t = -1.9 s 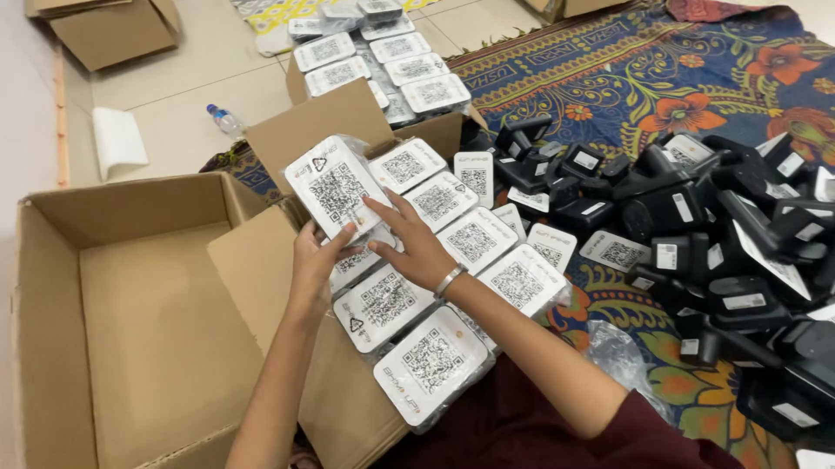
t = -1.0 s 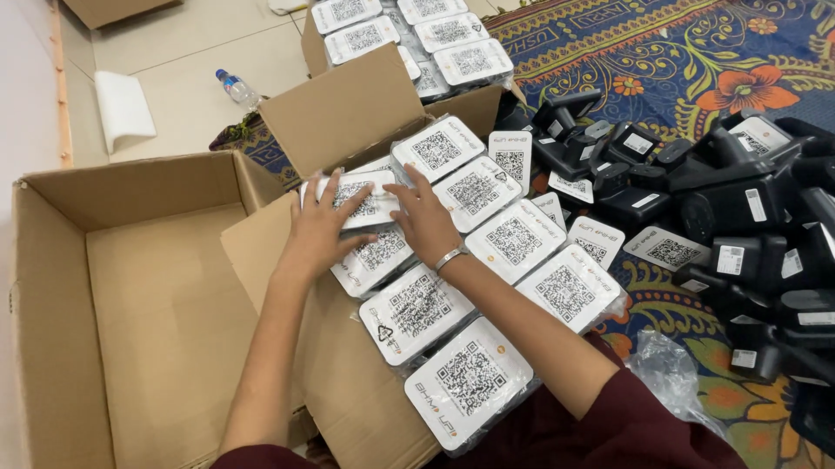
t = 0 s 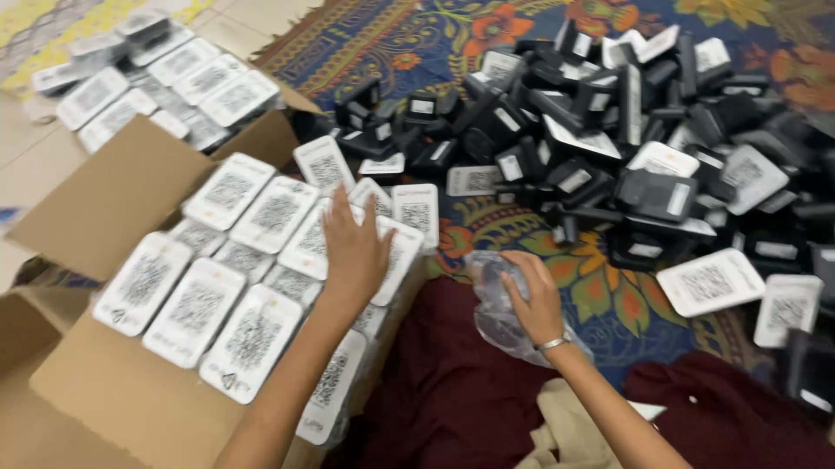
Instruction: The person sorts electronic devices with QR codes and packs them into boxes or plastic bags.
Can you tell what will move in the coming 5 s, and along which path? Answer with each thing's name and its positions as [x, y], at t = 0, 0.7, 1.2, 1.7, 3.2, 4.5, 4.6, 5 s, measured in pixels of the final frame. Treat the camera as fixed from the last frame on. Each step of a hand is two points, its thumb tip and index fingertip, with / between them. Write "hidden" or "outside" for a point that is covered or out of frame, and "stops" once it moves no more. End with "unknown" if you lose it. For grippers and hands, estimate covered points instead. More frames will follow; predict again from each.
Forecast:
black device with white QR code face: [583, 220] [583, 220] [583, 220] [583, 220] [583, 220] [610, 324] [618, 320] [599, 329]
clear plastic bag: [514, 319] [570, 329] [598, 300] [630, 394] [556, 302] [536, 283] [538, 278] [576, 290]
left hand: [393, 231]/[368, 195] [570, 309]/[569, 306] [651, 369]/[664, 354] [668, 336]/[651, 317] [619, 366]/[642, 327] [523, 308]/[530, 288] [525, 308]/[533, 288] [567, 317]/[588, 299]
right hand: [500, 277]/[501, 258] [610, 347]/[619, 336] [582, 365]/[581, 348] [553, 382]/[601, 331] [585, 373]/[611, 329] [618, 327]/[643, 335] [625, 336]/[668, 341] [614, 348]/[627, 331]

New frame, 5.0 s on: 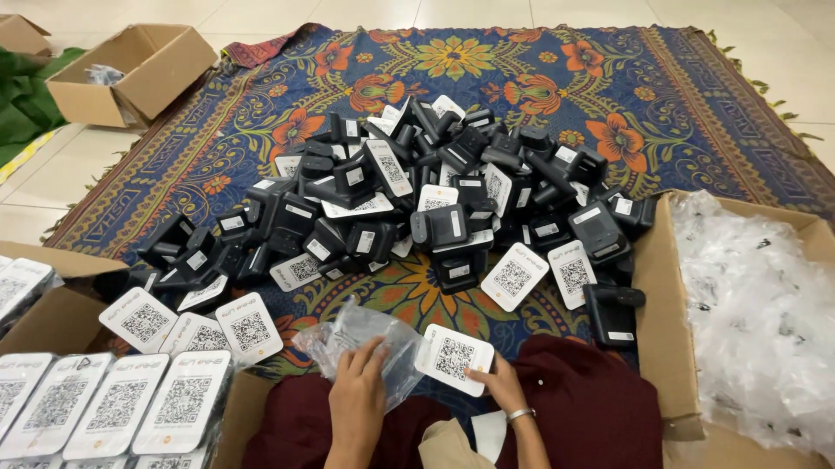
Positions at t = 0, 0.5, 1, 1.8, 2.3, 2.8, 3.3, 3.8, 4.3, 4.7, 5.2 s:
black device with white QR code face: [454, 358] [517, 340] [487, 360] [434, 352] [414, 402] [438, 411] [428, 406] [427, 404] [432, 415] [432, 382] [344, 349]
clear plastic bag: [378, 347] [423, 357] [450, 385] [428, 346] [433, 382] [449, 382] [443, 378] [435, 386] [433, 408] [433, 382] [348, 346]
left hand: [374, 376]/[385, 351] [404, 345]/[414, 323] [428, 331]/[437, 302] [468, 402]/[490, 358] [443, 393]/[446, 347] [420, 348]/[415, 312] [422, 360]/[405, 327] [435, 355]/[433, 337] [447, 410]/[437, 381] [424, 358]/[407, 360] [339, 374]/[338, 351]
right hand: [468, 371]/[476, 349] [552, 336]/[523, 324] [521, 341]/[493, 337] [459, 362]/[458, 350] [443, 384]/[446, 381] [468, 378]/[471, 372] [470, 397]/[504, 331] [443, 371]/[448, 340] [438, 377]/[435, 369] [470, 361]/[464, 361] [367, 383]/[395, 338]

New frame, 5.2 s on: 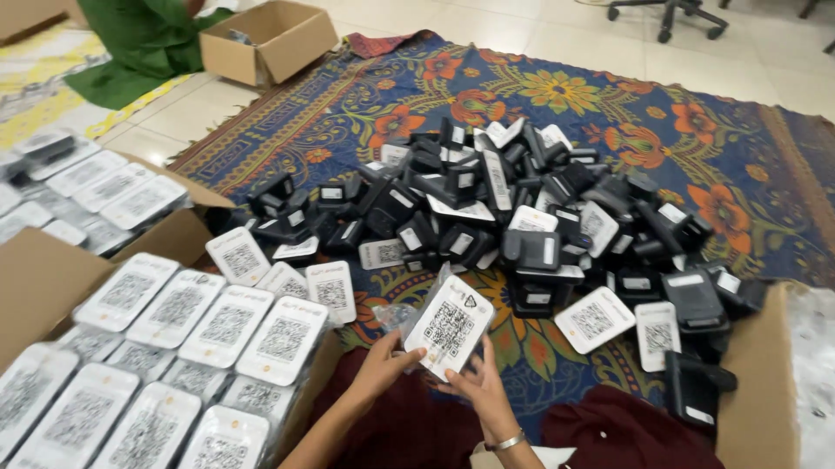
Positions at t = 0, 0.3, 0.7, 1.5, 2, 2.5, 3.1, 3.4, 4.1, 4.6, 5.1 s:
black device with white QR code face: [449, 327] [301, 307] [55, 306] [68, 275] [83, 278] [85, 277] [87, 291] [87, 291] hidden hidden hidden
clear plastic bag: [449, 326] [301, 306] [54, 305] [66, 276] [81, 277] [85, 277] [87, 291] [87, 291] hidden hidden hidden
clear plastic bag: [395, 318] [395, 318] [395, 318] [395, 318] [395, 318] [395, 318] [395, 318] [405, 332] [491, 381] [533, 362] [498, 348]
left hand: [422, 351]/[421, 331] [304, 348]/[279, 313] [108, 335]/[84, 327] [101, 266]/[34, 255] [127, 271]/[82, 261] [157, 298]/[123, 275] [409, 241]/[378, 198] [447, 350]/[437, 307] [529, 374]/[526, 366] [507, 320]/[525, 320] [454, 319]/[462, 318]
right hand: [450, 366]/[477, 334] [341, 349]/[355, 290] [136, 352]/[120, 297] [184, 369]/[151, 335] [184, 376]/[151, 344] [212, 383]/[182, 344] [425, 309]/[411, 261] [495, 390]/[501, 351] [512, 376]/[498, 368] [532, 376]/[517, 362] [550, 369]/[545, 363]

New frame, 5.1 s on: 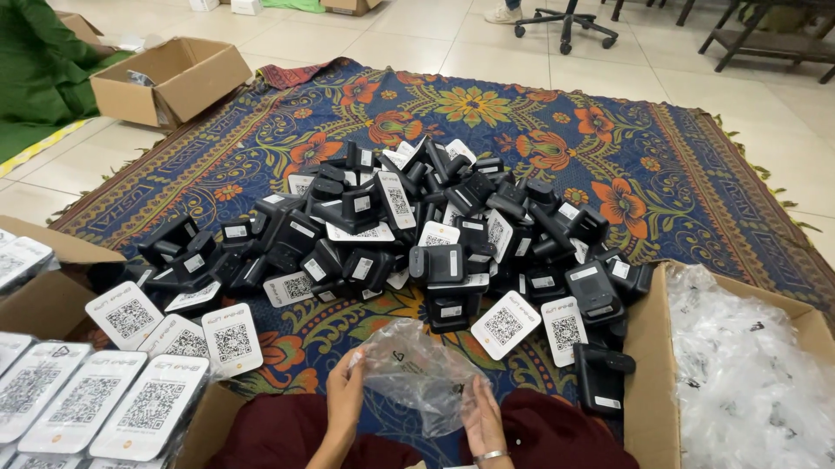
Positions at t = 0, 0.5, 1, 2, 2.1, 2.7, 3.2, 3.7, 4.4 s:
clear plastic bag: [415, 373] [416, 374] [410, 378] [431, 411] [437, 417] [441, 432] [397, 385] [397, 384] [403, 365]
left hand: [361, 351]/[373, 348] [354, 368]/[353, 349] [365, 364]/[353, 357] [381, 360]/[376, 362] [389, 364]/[385, 364] [417, 375]/[406, 383] [340, 328]/[338, 334] [341, 323]/[339, 327] [402, 343]/[379, 316]
right hand: [477, 383]/[473, 377] [475, 382]/[469, 387] [455, 388]/[450, 384] [466, 407]/[424, 384] [465, 407]/[424, 383] [456, 409]/[428, 377] [459, 400]/[442, 371] [449, 395]/[447, 359] [454, 387]/[460, 355]

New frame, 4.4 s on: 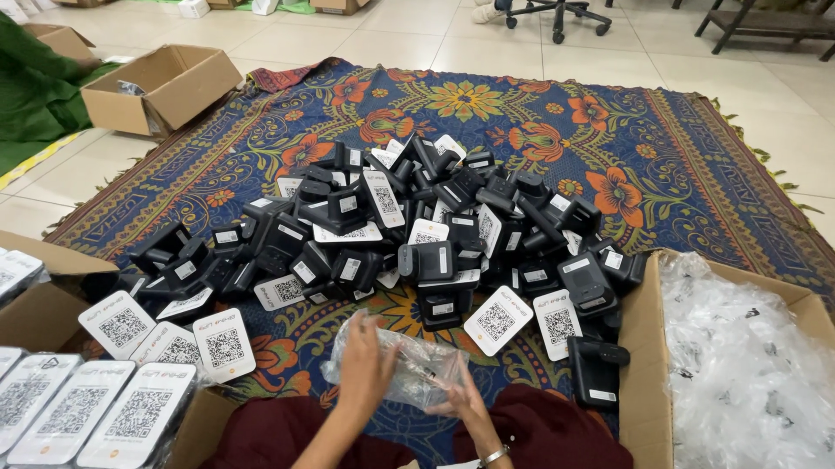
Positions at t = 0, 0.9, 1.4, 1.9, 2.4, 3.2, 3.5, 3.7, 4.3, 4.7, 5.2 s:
black device with white QR code face: [497, 320] [498, 317] [502, 319] [492, 329] [442, 373] [468, 355] [497, 342] [501, 345] [483, 362] [479, 360] [447, 362]
clear plastic bag: [402, 366] [397, 365] [399, 369] [384, 382] [370, 383] [376, 354] [392, 360] [403, 365] [426, 350] [434, 365] [406, 342]
left hand: [400, 343]/[375, 317] [408, 366]/[421, 356] [410, 371]/[425, 358] [402, 394]/[420, 378] [379, 387]/[388, 370] [349, 377]/[367, 335] [373, 379]/[396, 338] [379, 370]/[401, 332] [388, 360]/[418, 314] [421, 362]/[447, 323] [408, 373]/[448, 335]
right hand: [454, 386]/[461, 353] [490, 323]/[510, 306] [508, 311]/[550, 294] [489, 326]/[508, 297] [431, 369]/[454, 332] [478, 365]/[480, 360] [514, 362]/[509, 350] [528, 361]/[510, 343] [512, 364]/[483, 362] [514, 358]/[486, 357] [469, 362]/[455, 362]

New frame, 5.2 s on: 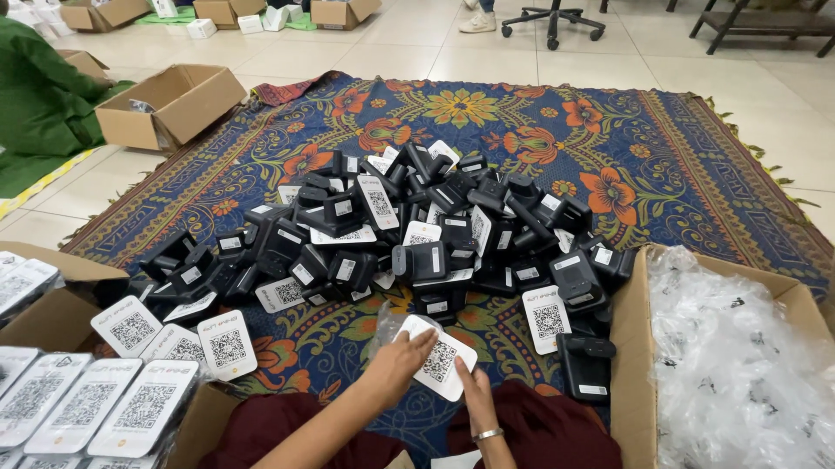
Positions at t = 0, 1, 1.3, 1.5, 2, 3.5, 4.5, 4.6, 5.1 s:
black device with white QR code face: [434, 357] [389, 425] [387, 412] [390, 408] [388, 416] [315, 360] outside outside outside
clear plastic bag: [395, 339] [404, 393] [398, 391] [403, 384] [398, 395] [317, 355] outside outside outside
left hand: [397, 369]/[436, 331] [389, 375]/[395, 340] [369, 357]/[375, 331] [369, 347]/[376, 315] [408, 367]/[403, 349] [279, 401]/[266, 384] outside outside outside
right hand: [459, 359]/[447, 360] [413, 396]/[411, 385] [422, 390]/[421, 376] [438, 372]/[443, 354] [406, 403]/[423, 356] [316, 401]/[323, 379] outside outside outside

